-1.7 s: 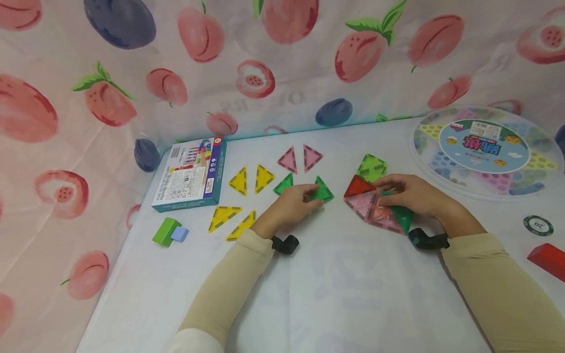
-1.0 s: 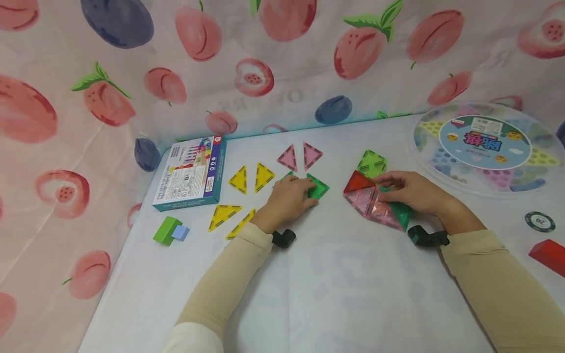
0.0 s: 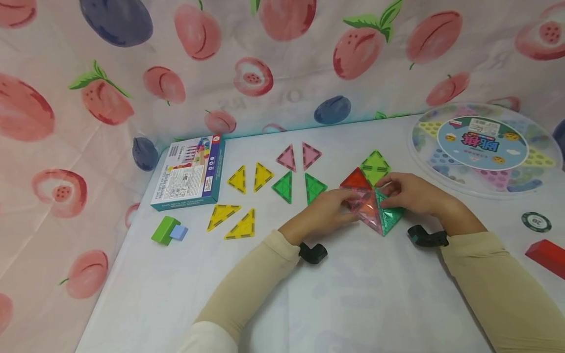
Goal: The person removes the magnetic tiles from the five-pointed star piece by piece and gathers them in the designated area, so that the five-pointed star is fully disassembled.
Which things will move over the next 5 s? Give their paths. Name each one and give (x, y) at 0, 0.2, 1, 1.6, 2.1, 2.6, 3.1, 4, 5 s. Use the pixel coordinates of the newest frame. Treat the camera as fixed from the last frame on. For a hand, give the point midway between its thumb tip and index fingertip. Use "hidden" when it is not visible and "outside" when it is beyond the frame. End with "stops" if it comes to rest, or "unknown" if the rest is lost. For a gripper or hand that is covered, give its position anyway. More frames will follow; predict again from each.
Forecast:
long pink triangle tile: (371, 212) (372, 212) (373, 212) (376, 223) (385, 229) (334, 222) (278, 223) (276, 225) (272, 226)
dark green triangle tile: (388, 212) (388, 211) (389, 212) (389, 212) (387, 210) (385, 212) (384, 213) (382, 214) (308, 232)
left hand: (361, 208) (368, 206) (372, 209) (374, 215) (377, 223) (332, 207) (281, 212) (283, 225) (281, 223)
right hand: (378, 195) (379, 193) (381, 194) (380, 195) (379, 194) (380, 194) (378, 195) (380, 199) (317, 224)

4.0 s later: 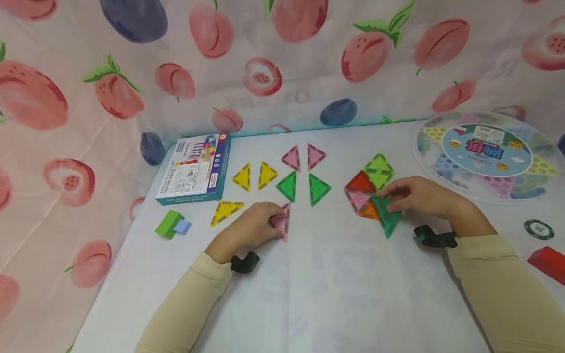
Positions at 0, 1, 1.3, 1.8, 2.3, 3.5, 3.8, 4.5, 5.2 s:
long pink triangle tile: (282, 221) (270, 220) (278, 214) stops
dark green triangle tile: (386, 215) (312, 231) stops
orange triangle tile: (369, 211) (369, 211) (370, 210) (372, 210) (374, 214) (359, 246) stops
small pink triangle tile: (358, 199) (358, 199) (358, 199) (358, 199) (354, 202) (349, 198) (351, 197) (351, 193) (346, 184)
left hand: (286, 223) (285, 222) (298, 212) (349, 203) (351, 214) (345, 205) (349, 199) (351, 193) (343, 182)
right hand: (384, 200) (321, 223) (348, 202) (374, 205) (379, 213) (362, 217) (369, 182) (367, 178) (370, 184)

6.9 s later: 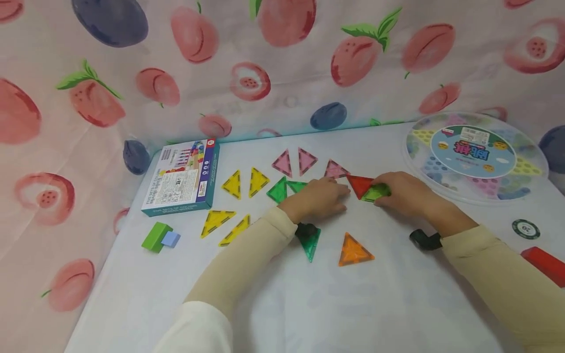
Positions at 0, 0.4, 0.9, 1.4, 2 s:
red triangle tile: (358, 185) (359, 193) (340, 201) (331, 197) (331, 197)
lime green triangle tile: (373, 194) (373, 198) (372, 199) (376, 201) (373, 211)
left hand: (348, 201) (353, 205) (335, 215) (372, 221) (363, 226)
right hand: (374, 194) (379, 200) (377, 201) (386, 198) (382, 184)

